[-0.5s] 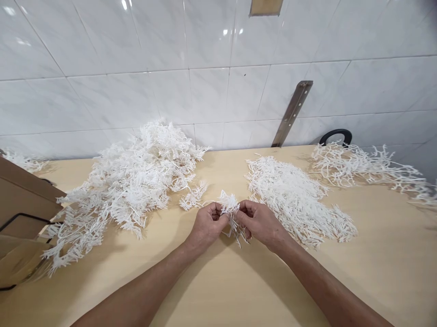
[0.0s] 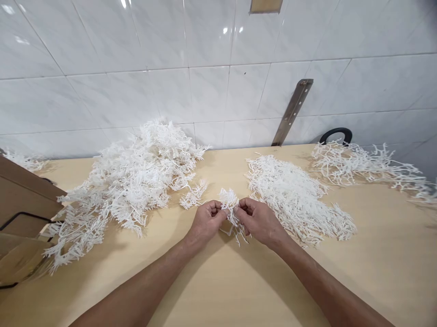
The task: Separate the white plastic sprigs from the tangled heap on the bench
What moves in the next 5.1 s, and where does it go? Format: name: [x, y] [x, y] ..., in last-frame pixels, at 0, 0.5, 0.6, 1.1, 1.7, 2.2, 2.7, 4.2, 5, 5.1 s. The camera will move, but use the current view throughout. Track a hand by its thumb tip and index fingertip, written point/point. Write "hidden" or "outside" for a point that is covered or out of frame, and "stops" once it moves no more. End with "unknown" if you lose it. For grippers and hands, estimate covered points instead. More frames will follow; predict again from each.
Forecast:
left hand: [233, 209]/[228, 213] [235, 210]/[226, 219] [237, 213]/[229, 221] [236, 215]/[226, 217] [235, 211]/[229, 216] [236, 213]/[226, 218] [233, 211]/[225, 216] [234, 214]/[226, 213] [237, 216]/[229, 213] [236, 219]/[230, 213]
right hand: [235, 210]/[237, 216] [237, 209]/[238, 215] [243, 204]/[240, 209] [252, 197]/[251, 201] [237, 211]/[237, 217] [252, 199]/[250, 203] [238, 208]/[237, 211] [233, 213]/[233, 219] [235, 217]/[235, 221] [236, 216]/[236, 220]

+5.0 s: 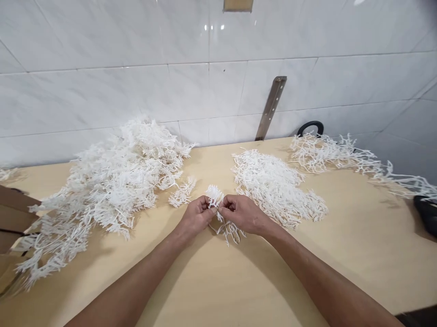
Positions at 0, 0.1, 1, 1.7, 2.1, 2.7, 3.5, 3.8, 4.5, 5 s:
small white plastic sprig cluster: [218, 209] [218, 209] [217, 207] [214, 205] [213, 203] [214, 203] [211, 202] [211, 203] [217, 204] [213, 203]
left hand: [222, 209]/[215, 207] [221, 212]/[216, 207] [219, 206]/[210, 206] [220, 208]/[211, 209] [217, 211]/[208, 207] [218, 204]/[211, 203] [220, 204]/[208, 207] [219, 211]/[210, 207] [216, 214]/[210, 209] [213, 212]/[208, 210]
right hand: [222, 210]/[222, 214] [222, 209]/[222, 213] [236, 188]/[237, 192] [223, 212]/[222, 218] [220, 215]/[220, 219] [225, 204]/[228, 208] [219, 212]/[222, 220] [219, 216]/[221, 221] [259, 175]/[262, 179] [226, 202]/[223, 197]

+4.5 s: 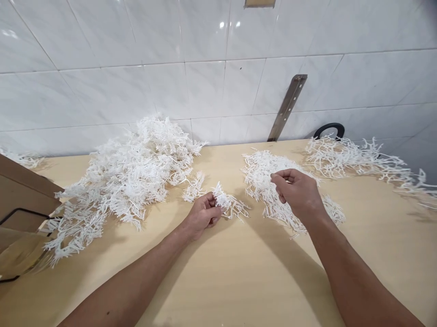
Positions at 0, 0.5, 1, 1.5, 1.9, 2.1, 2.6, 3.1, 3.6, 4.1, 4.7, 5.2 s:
small white plastic sprig cluster: [227, 202] [223, 201] [229, 210] [232, 215] [231, 212] [228, 212] [228, 211] [229, 213] [231, 210] [232, 210] [229, 210] [229, 213]
left hand: [227, 212]/[220, 207] [223, 210]/[218, 207] [230, 207]/[225, 209] [227, 212]/[226, 212] [227, 202]/[222, 210] [224, 199]/[219, 205] [231, 205]/[226, 201] [231, 204]/[225, 208] [230, 205]/[227, 204] [228, 205]/[229, 203] [227, 201]/[232, 201] [230, 206]/[225, 213]
right hand: [272, 176]/[275, 180] [236, 201]/[233, 196] [237, 197]/[237, 205] [234, 209]/[236, 211] [235, 208]/[238, 209] [235, 206]/[235, 208] [233, 206]/[233, 211] [232, 210]/[233, 214] [238, 205]/[238, 205] [239, 194]/[244, 213] [233, 205]/[235, 214] [233, 210]/[237, 219]

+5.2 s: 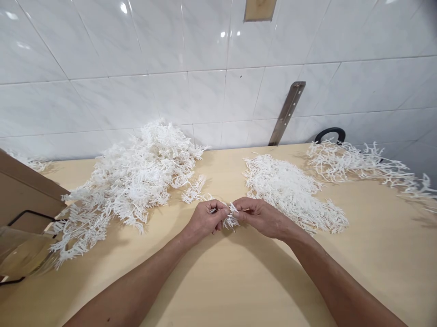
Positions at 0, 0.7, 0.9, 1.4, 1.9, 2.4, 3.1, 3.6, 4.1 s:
right hand: [234, 213]/[239, 223] [235, 214]/[242, 221] [233, 214]/[239, 221] [233, 213]/[237, 220] [232, 213]/[238, 221] [237, 205]/[233, 208] [235, 206]/[233, 210] [240, 201]/[239, 207] [242, 195]/[239, 198]

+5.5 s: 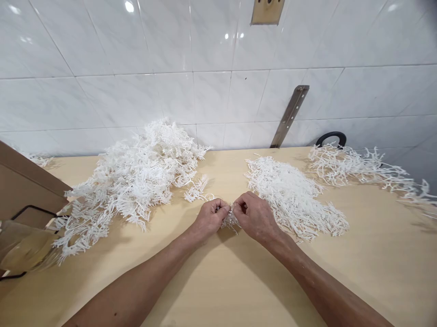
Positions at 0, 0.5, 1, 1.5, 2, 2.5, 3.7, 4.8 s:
left hand: [235, 205]/[228, 214] [232, 205]/[226, 213] [234, 205]/[226, 214] [232, 207]/[226, 215] [229, 206]/[226, 214] [228, 207]/[227, 213] [226, 201]/[224, 210] [228, 205]/[225, 213]
right hand: [237, 204]/[237, 209] [270, 185]/[270, 182] [235, 206]/[230, 210] [236, 207]/[234, 210] [235, 203]/[234, 209] [235, 204]/[235, 210] [230, 206]/[227, 207] [231, 211]/[231, 213]

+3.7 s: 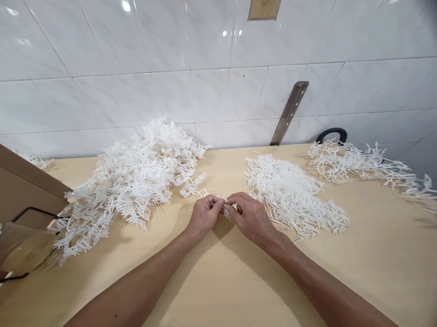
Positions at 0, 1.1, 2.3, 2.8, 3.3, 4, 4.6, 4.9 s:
right hand: [230, 205]/[226, 206] [230, 210]/[231, 212] [232, 203]/[230, 204] [226, 208]/[226, 213] [231, 207]/[230, 210] [229, 212]/[230, 216] [259, 187]/[254, 185] [231, 208]/[227, 206]

